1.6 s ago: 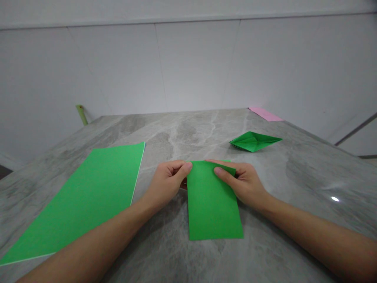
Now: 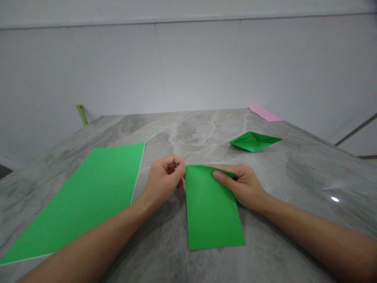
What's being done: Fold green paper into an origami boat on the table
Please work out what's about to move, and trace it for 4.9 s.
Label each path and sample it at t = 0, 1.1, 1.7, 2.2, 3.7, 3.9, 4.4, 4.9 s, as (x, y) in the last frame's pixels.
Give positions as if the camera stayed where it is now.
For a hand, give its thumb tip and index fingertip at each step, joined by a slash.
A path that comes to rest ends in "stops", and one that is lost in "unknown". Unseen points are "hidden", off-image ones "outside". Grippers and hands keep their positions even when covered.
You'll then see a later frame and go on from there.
folded green paper sheet: (213, 206) (218, 197) stops
left hand: (188, 165)/(185, 173) (197, 199)/(203, 183) (197, 199)/(201, 179) (197, 200)/(197, 173) (196, 202)/(195, 168) stops
right hand: (212, 175)/(200, 168) (212, 177)/(214, 177) (201, 202)/(196, 171) (198, 207)/(194, 175) (198, 209)/(193, 178) stops

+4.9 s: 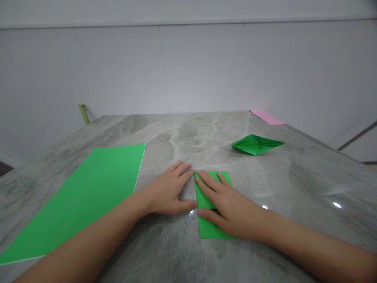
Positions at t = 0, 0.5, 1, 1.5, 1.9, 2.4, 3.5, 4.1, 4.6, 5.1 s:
left hand: (196, 206)/(195, 171) (196, 207)/(197, 171) (199, 220)/(195, 171) (201, 226)/(194, 171) unknown
right hand: (199, 212)/(195, 180) (199, 212)/(194, 181) (205, 204)/(193, 183) (205, 206)/(194, 183) stops

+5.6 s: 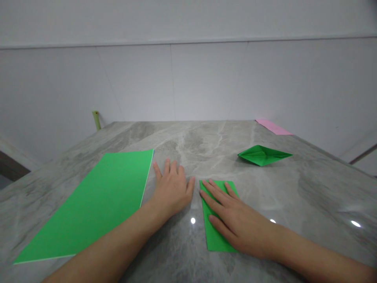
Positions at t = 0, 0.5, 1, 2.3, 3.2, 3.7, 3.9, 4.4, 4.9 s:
left hand: (191, 176)/(181, 171) (210, 205)/(203, 183) (212, 235)/(203, 181) (211, 231)/(204, 182) (210, 236)/(203, 181) unknown

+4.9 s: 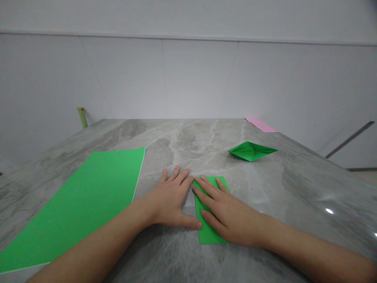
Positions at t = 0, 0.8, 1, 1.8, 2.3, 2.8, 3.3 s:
folded green paper sheet: (216, 209) hidden hidden (215, 207) (216, 204) (214, 198) (213, 203)

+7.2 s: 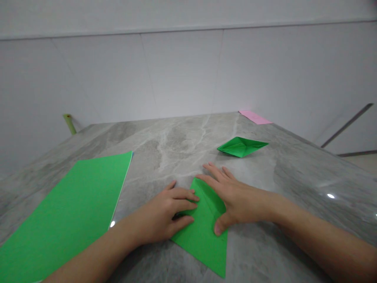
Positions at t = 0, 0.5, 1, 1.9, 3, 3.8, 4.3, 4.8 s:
folded green paper sheet: (203, 222) (205, 222) (200, 200) (197, 241) (194, 226) (202, 217) (196, 205) (189, 190)
left hand: (189, 221)/(200, 210) (193, 223)/(196, 193) (188, 192)/(190, 188) (193, 205)/(185, 218) (191, 190)/(185, 203) (195, 193)/(194, 209) (185, 183)/(183, 200) (167, 162)/(172, 175)
right hand: (216, 234)/(198, 178) (205, 204)/(216, 185) (202, 185)/(211, 183) (195, 195)/(213, 209) (192, 203)/(198, 195) (194, 193)/(201, 163) (194, 190)/(199, 163) (196, 186)/(197, 168)

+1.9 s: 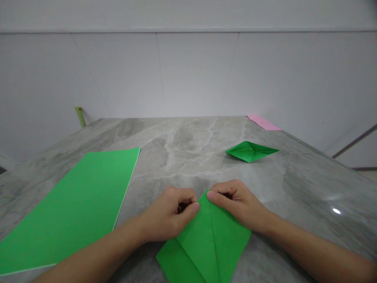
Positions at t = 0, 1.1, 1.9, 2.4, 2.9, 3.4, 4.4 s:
folded green paper sheet: (206, 242) (202, 227) (210, 219) (204, 206) (197, 190) (203, 185) (182, 176)
left hand: (201, 206)/(193, 218) (200, 191)/(193, 203) (205, 194)/(201, 210) (195, 183)/(191, 200) (176, 161)/(180, 174) (133, 167)/(130, 168) (166, 154)/(167, 163)
right hand: (205, 196)/(222, 211) (201, 203)/(206, 196) (203, 194)/(210, 164) (203, 190)/(207, 165) (205, 187)/(206, 169) (210, 182)/(209, 170) (205, 189)/(204, 188)

